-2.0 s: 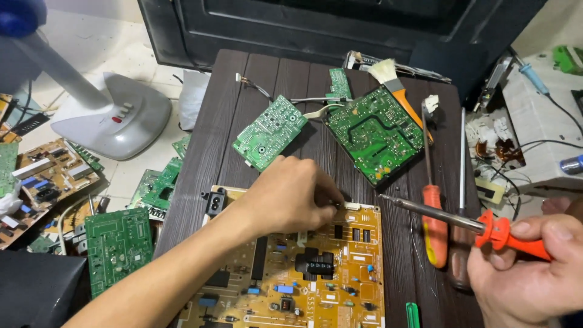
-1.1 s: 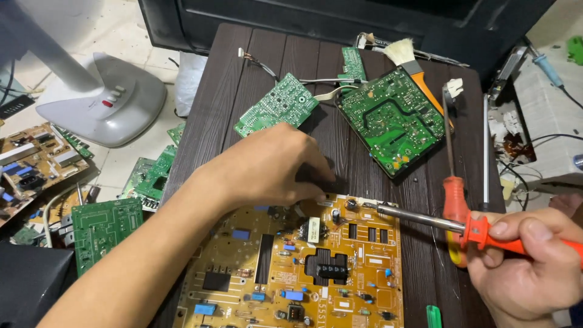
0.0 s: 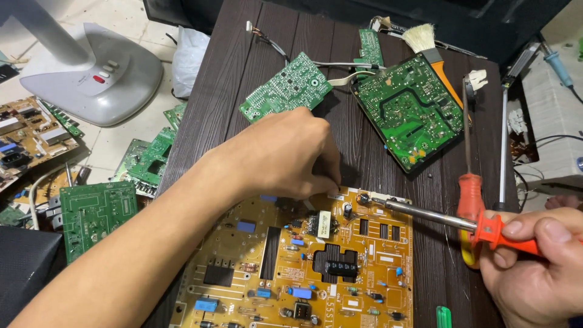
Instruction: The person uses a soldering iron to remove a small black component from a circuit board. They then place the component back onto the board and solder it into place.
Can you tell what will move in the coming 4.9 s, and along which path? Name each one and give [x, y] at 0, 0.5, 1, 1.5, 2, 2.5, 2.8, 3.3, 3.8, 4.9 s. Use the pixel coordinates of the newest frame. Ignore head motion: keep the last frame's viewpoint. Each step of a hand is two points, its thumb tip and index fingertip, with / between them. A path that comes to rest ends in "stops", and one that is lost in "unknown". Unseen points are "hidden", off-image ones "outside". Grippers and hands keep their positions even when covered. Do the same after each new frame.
soldering iron with orange-red handle: [489, 231] [489, 233] [490, 231] [498, 236] [488, 234] [491, 233] [490, 230] [490, 231] [492, 233] [505, 231]
right hand: [547, 230]/[519, 236] [548, 233]/[518, 240] [549, 234]/[520, 243] [535, 238]/[532, 254] [544, 236]/[519, 248] [545, 236]/[523, 246] [544, 235]/[524, 245] [542, 235]/[524, 244] [544, 238]/[526, 248] [506, 243]/[534, 249]

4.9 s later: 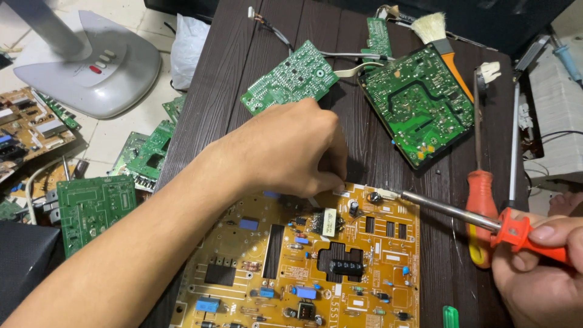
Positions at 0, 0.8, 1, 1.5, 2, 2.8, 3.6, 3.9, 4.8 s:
soldering iron with orange-red handle: [514, 231] [570, 216] [570, 215] [560, 211] [557, 218] [559, 228] [565, 222] [516, 203] [538, 220]
small black component with copper coil: [374, 198] [383, 198] [387, 200] [391, 204] [392, 212] hidden hidden hidden [456, 256]
left hand: [330, 185]/[337, 181] [371, 200]/[374, 186] [372, 202]/[374, 188] [379, 209]/[385, 196] [377, 207]/[378, 199] [399, 227]/[402, 209] [400, 143]/[397, 147] [375, 225]/[385, 203] [447, 273]/[437, 241]
right hand: [515, 244]/[544, 251] [570, 259]/[567, 236] [559, 262]/[557, 235] [554, 258]/[551, 235] [552, 260]/[550, 238] [539, 264]/[543, 247] [548, 254]/[551, 240] [489, 225]/[504, 237] [441, 250]/[542, 271]

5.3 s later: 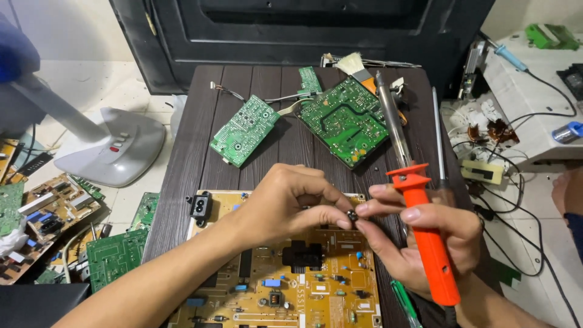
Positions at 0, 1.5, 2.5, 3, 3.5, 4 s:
small black component with copper coil: [353, 215] [353, 216] [353, 203] stops
left hand: [349, 229]/[351, 213] [348, 226]/[357, 212] [349, 212]/[353, 202] [353, 209]/[352, 205] stops
right hand: [362, 231]/[412, 217] [366, 229]/[412, 217] [366, 219]/[414, 208] [365, 216]/[415, 200] [364, 218]/[411, 205] [372, 213]/[424, 207]

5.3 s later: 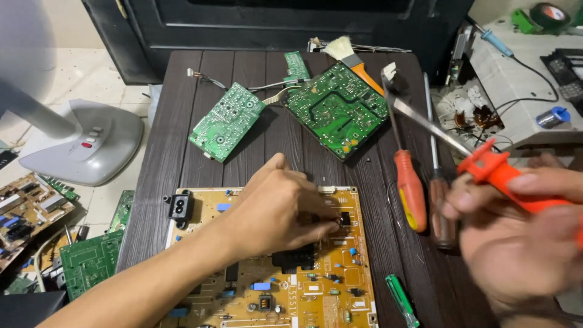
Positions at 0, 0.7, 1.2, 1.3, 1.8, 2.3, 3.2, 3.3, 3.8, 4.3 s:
soldering iron with orange-red handle: [487, 165] [456, 265] [455, 266] [454, 265] [451, 264] [453, 266] [453, 266] [454, 269] [462, 270] [457, 268]
small black component with copper coil: [339, 221] [354, 218] stops
left hand: [336, 228]/[335, 217] [351, 222]/[340, 219] [350, 223]/[337, 219] [349, 223]/[332, 221] [348, 224]/[328, 224] [349, 223]/[325, 226] [345, 222]/[323, 227] [345, 221]/[320, 228] [344, 221]/[318, 229] [332, 218]/[316, 228]
right hand: [574, 217]/[474, 210] [505, 277]/[472, 282] [509, 281]/[472, 279] [509, 280]/[470, 279] [506, 281]/[468, 277] [510, 283]/[471, 282] [495, 284]/[481, 295] [490, 282]/[484, 298] [493, 275]/[499, 304] [499, 282]/[482, 294]

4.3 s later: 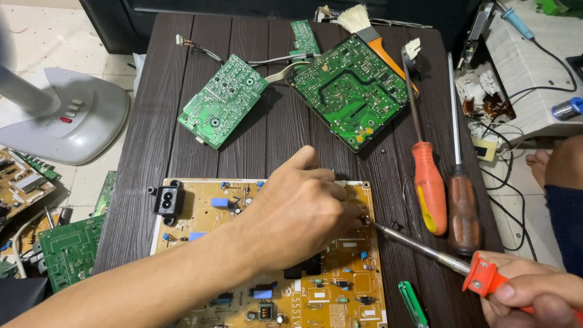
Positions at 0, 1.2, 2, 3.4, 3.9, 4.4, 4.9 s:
soldering iron with orange-red handle: [482, 277] [482, 281] [498, 270] [390, 175] [392, 174] [396, 171] [407, 169]
left hand: [342, 215]/[324, 226] [349, 213]/[334, 220] [355, 227]/[359, 210] [354, 234]/[358, 220] [361, 235]/[361, 220] [360, 226]/[357, 216] [360, 221]/[357, 213]
right hand: [534, 299]/[508, 307] [532, 295]/[524, 319] [557, 303]/[523, 285] [369, 227]/[388, 193] [372, 222]/[390, 191] [374, 220]/[395, 188] [381, 215]/[406, 188]

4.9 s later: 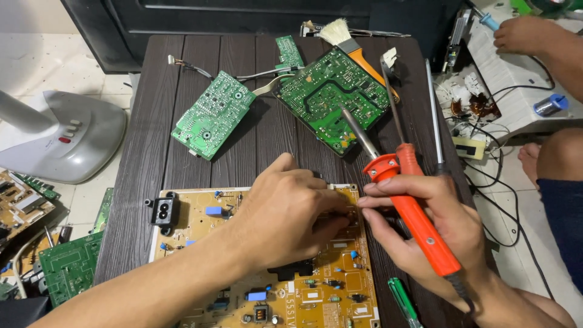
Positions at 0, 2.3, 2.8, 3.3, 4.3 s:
soldering iron with orange-red handle: [383, 169] [459, 251] [451, 260] [440, 274] [426, 269]
left hand: [345, 221]/[343, 214] [274, 164]/[322, 157] [339, 198]/[333, 192] [352, 202]/[352, 190] [354, 205]/[354, 191]
right hand: [364, 214]/[383, 187] [468, 266]/[440, 274] [455, 277]/[436, 281] [451, 307]/[447, 299] [460, 305]/[435, 288]

